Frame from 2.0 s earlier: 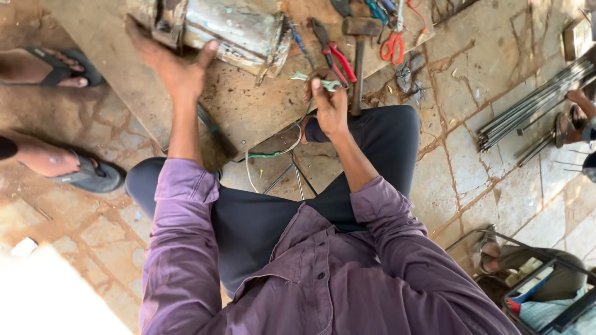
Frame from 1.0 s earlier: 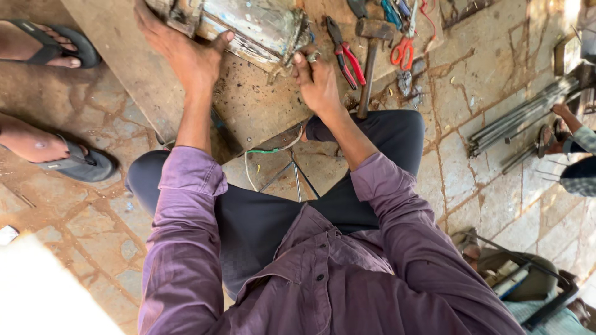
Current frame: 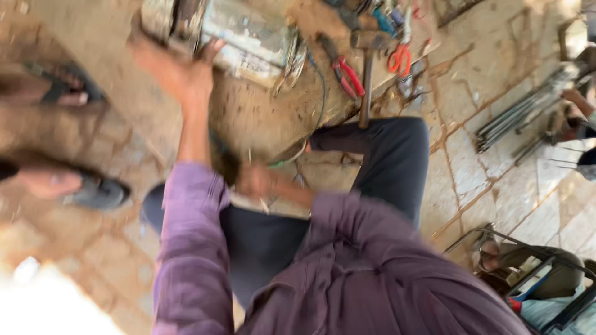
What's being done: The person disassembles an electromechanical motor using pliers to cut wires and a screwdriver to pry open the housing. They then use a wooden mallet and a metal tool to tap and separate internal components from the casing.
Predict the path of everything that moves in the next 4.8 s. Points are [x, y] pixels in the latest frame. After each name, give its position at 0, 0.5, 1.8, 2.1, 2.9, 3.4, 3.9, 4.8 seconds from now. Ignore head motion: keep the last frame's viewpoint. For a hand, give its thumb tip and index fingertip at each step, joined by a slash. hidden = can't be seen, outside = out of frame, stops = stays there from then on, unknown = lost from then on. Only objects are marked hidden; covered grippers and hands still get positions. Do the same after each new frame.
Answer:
small steel wrench: hidden hidden [306, 48] [296, 66] [293, 82] [277, 93] stops
left hand: [220, 52]/[134, 26] [223, 52]/[138, 10] [278, 15]/[255, 23] [274, 19]/[253, 26] [268, 21]/[257, 18] [262, 31]/[259, 18] [265, 32]/[261, 20] [268, 35]/[262, 17]
right hand: [245, 156]/[255, 161] [356, 69]/[337, 90] [317, 43]/[310, 69] [312, 50]/[308, 70] [288, 68]/[286, 86] [281, 95]/[283, 101] [271, 96]/[276, 99] [274, 107]/[279, 111]

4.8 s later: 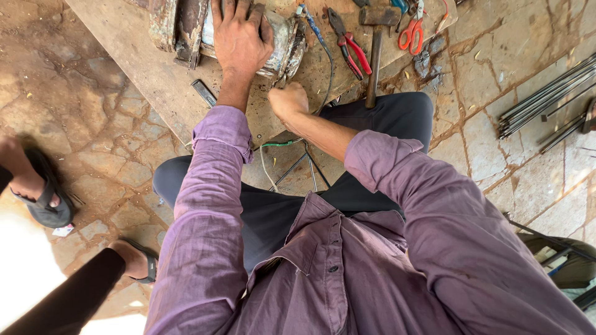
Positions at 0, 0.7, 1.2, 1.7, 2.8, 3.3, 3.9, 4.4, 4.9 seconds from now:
metal electric motor: [228, 33] [228, 34] [226, 35] hidden [243, 54] stops
wooden-handled hammer: [377, 37] [377, 37] [377, 37] [377, 37] [381, 27] [455, 116] [430, 142] [380, 123] [389, 122]
flat metal chisel: [206, 95] [206, 95] [206, 95] [206, 95] [227, 113] [320, 99] [319, 83] [318, 81] [322, 75]
small steel wrench: [280, 87] [275, 95] [281, 91] [324, 85] [348, 29] stops
right hand: [276, 95]/[281, 98] [270, 97]/[276, 102] [271, 94]/[275, 105] [315, 90]/[314, 91] [377, 49]/[384, 56] [445, 143]/[414, 131] [437, 169]/[409, 159] [391, 143]/[381, 147] [390, 142]/[387, 153]

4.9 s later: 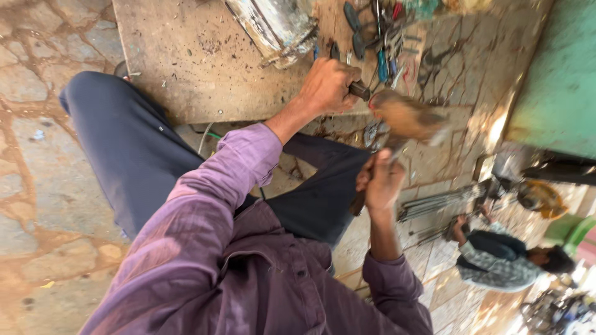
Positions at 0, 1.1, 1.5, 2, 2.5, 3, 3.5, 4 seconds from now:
wooden-handled hammer: [399, 135] [404, 143] [423, 150] [381, 142] [379, 135] [367, 158] [346, 156] [367, 156]
flat metal chisel: [340, 79] [328, 78] [330, 78] [313, 88] [319, 97] [318, 92] [317, 90] [326, 92]
left hand: [347, 89]/[347, 84] [347, 89]/[341, 87] [340, 90]/[337, 88] [332, 105]/[334, 92] [336, 109]/[330, 109] [337, 110]/[326, 107] [336, 116]/[326, 109] [336, 117]/[326, 111]
right hand: [386, 155]/[369, 168] [398, 165]/[369, 169] [400, 169]/[379, 176] [375, 156]/[361, 172] [374, 156]/[354, 166] [354, 180]/[346, 177] [343, 176]/[339, 176] [350, 175]/[347, 183]

